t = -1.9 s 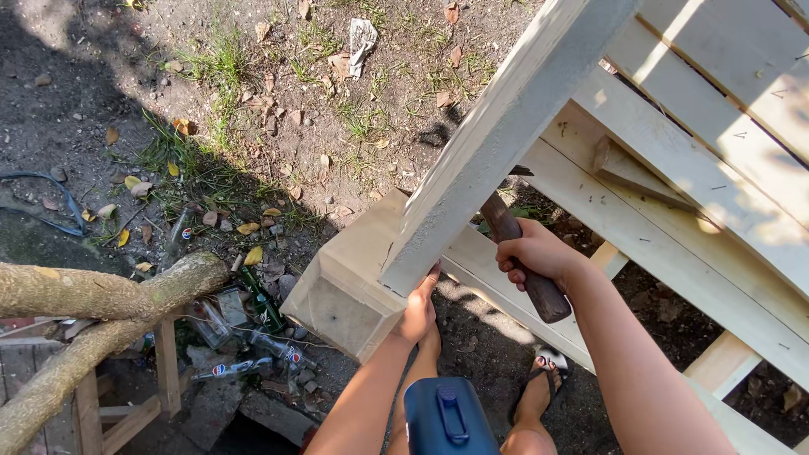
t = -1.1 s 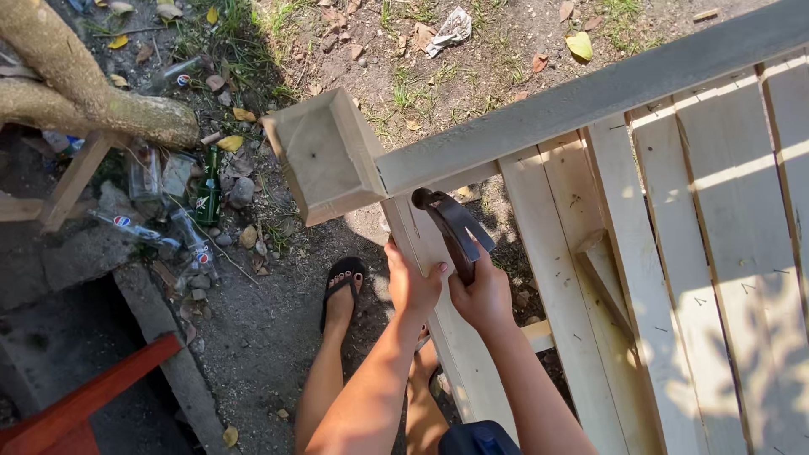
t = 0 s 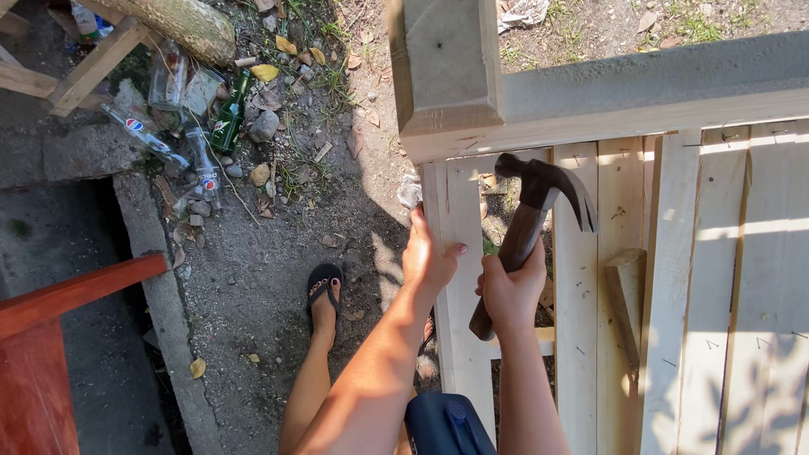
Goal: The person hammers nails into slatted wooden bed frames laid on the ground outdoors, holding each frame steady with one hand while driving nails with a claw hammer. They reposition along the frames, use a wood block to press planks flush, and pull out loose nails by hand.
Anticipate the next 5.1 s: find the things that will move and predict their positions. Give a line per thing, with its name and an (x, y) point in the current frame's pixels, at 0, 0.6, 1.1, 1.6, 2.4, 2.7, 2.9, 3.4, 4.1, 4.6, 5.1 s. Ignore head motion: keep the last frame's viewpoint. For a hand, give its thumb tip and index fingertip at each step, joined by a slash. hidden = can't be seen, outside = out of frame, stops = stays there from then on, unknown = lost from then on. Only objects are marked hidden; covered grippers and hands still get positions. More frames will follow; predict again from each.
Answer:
claw hammer with dark wooden handle: (518, 240) (487, 212) (502, 222) (504, 236) (484, 280) outside outside outside outside outside outside
left hand: (462, 247)/(422, 206) (457, 250)/(418, 205) (456, 253)/(418, 208) (457, 255)/(417, 211) (445, 285)/(401, 236) (462, 390)/(453, 342) outside outside outside outside outside
right hand: (486, 252)/(502, 236) (478, 249)/(497, 225) (483, 255)/(499, 232) (481, 262)/(501, 236) (457, 290)/(469, 283) outside outside outside outside outside outside

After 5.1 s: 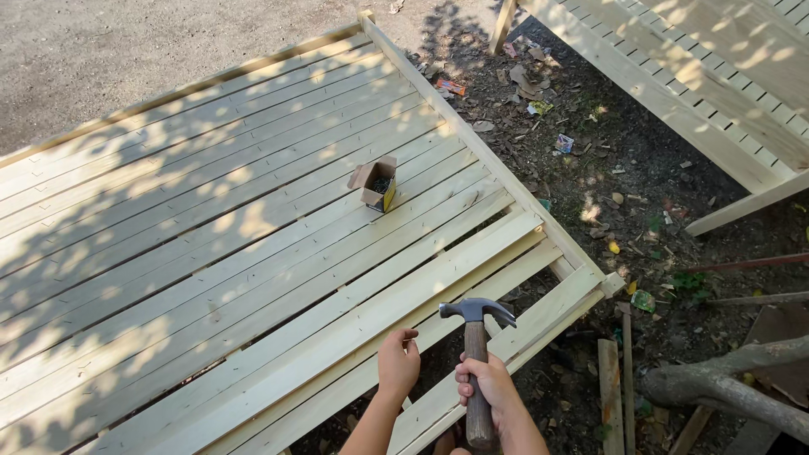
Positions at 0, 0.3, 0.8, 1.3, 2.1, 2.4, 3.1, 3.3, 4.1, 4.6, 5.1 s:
claw hammer with dark wooden handle: (477, 360) (456, 271) (413, 216) (408, 200) (406, 202) (406, 212) (341, 314) (279, 378) outside outside outside
small dark nails: hidden hidden hidden hidden (376, 182) (360, 205) (299, 363) (248, 438) hidden hidden hidden
left hand: (410, 342)/(414, 334) (398, 307)/(399, 304) (393, 232)/(392, 228) (381, 187)/(382, 186) (380, 180)/(378, 183) (365, 200)/(366, 204) (302, 349)/(307, 356) (255, 419)/(261, 430) outside outside outside
right hand: (460, 366)/(463, 359) (445, 276)/(448, 277) (411, 220)/(410, 221) (405, 208)/(407, 207) (407, 209)/(407, 207) (408, 215)/(407, 215) (358, 332)/(358, 328) (299, 393)/(296, 396) outside outside outside

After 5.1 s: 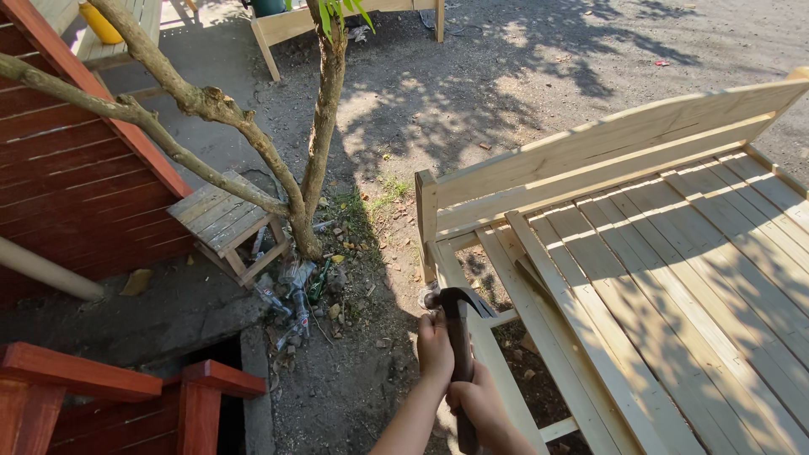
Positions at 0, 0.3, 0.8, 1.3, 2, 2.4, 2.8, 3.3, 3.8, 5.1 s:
claw hammer with dark wooden handle: (460, 354) (459, 348) (489, 298) (484, 266) (472, 269) (472, 276) (474, 276) (469, 261) stops
small dark nails: hidden (409, 300) (415, 268) (423, 251) hidden hidden hidden hidden hidden hidden
left hand: (440, 308)/(446, 319) (422, 288)/(421, 298) (423, 263)/(422, 258) (431, 243)/(431, 247) (447, 240)/(445, 241) (445, 243)/(443, 245) (445, 247)/(443, 247) (447, 247)/(442, 249) (445, 249)/(441, 248) (428, 257)/(419, 260)
right hand: (447, 387)/(445, 372) (442, 361)/(445, 357) (473, 307)/(474, 306) (473, 273)/(474, 273) (462, 274)/(464, 273) (463, 285)/(465, 284) (466, 285)/(469, 284) (466, 264)/(468, 275) stops

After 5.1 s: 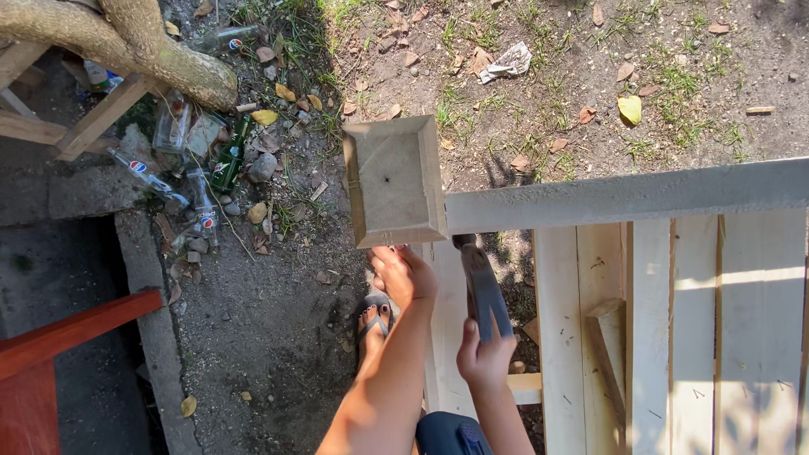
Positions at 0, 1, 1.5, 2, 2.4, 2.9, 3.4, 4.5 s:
claw hammer with dark wooden handle: (483, 297) (462, 270) (466, 273) (473, 391) outside outside outside outside
left hand: (401, 238)/(383, 235) (402, 241)/(388, 235) (403, 237)/(400, 230) (431, 333)/(423, 318) outside outside outside outside
right hand: (469, 309)/(472, 304) (452, 275)/(460, 292) (452, 268)/(460, 287) (459, 409)/(460, 432) outside outside outside outside

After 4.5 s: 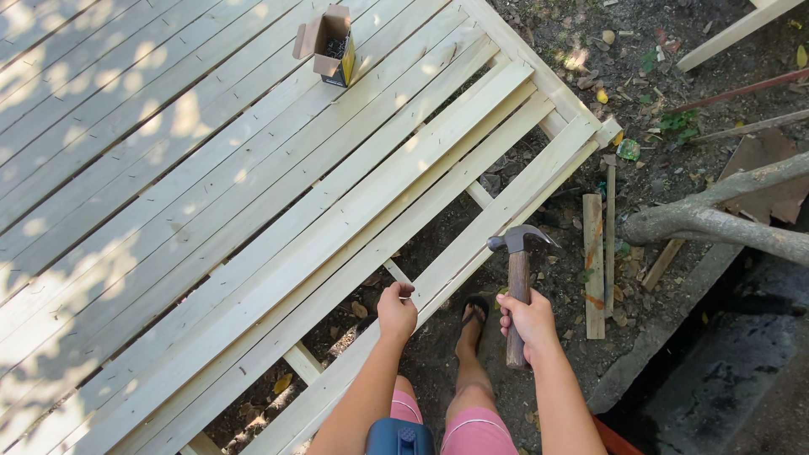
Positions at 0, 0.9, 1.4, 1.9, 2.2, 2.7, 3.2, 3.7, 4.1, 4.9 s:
claw hammer with dark wooden handle: (518, 288) (419, 204) (408, 196) stops
left hand: (406, 300)/(409, 290) (389, 275)/(377, 275) (389, 275)/(389, 275) (386, 278)/(385, 280) (386, 280)/(384, 279) (388, 282)/(381, 280) (389, 282)/(385, 281) (311, 350)/(304, 347) outside outside
right hand: (498, 297)/(505, 298) (421, 198)/(396, 192) (437, 268)/(415, 248) (443, 265)/(417, 249) (384, 222)/(380, 218) (368, 226)/(347, 208) (374, 228)/(349, 209) (226, 351)/(213, 347) outside outside

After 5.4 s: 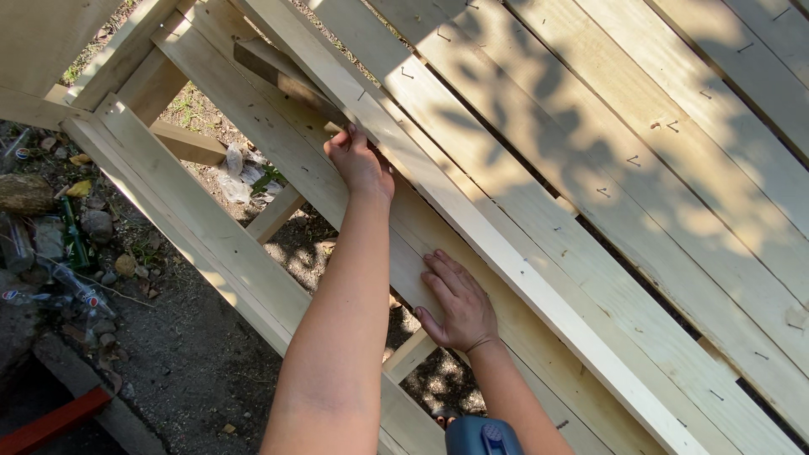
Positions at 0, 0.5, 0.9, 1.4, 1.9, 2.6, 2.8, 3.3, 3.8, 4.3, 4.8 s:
short brown wood block: (303, 91) (325, 130) (328, 237) (505, 413) outside outside outside outside outside outside outside
left hand: (350, 114)/(344, 121) (360, 140)/(355, 143) (357, 272)/(350, 257) outside/(503, 454) outside outside outside outside outside outside outside
right hand: (416, 304)/(422, 272) (419, 304)/(424, 273) (413, 305)/(420, 274) outside/(549, 436) outside outside outside outside outside outside outside

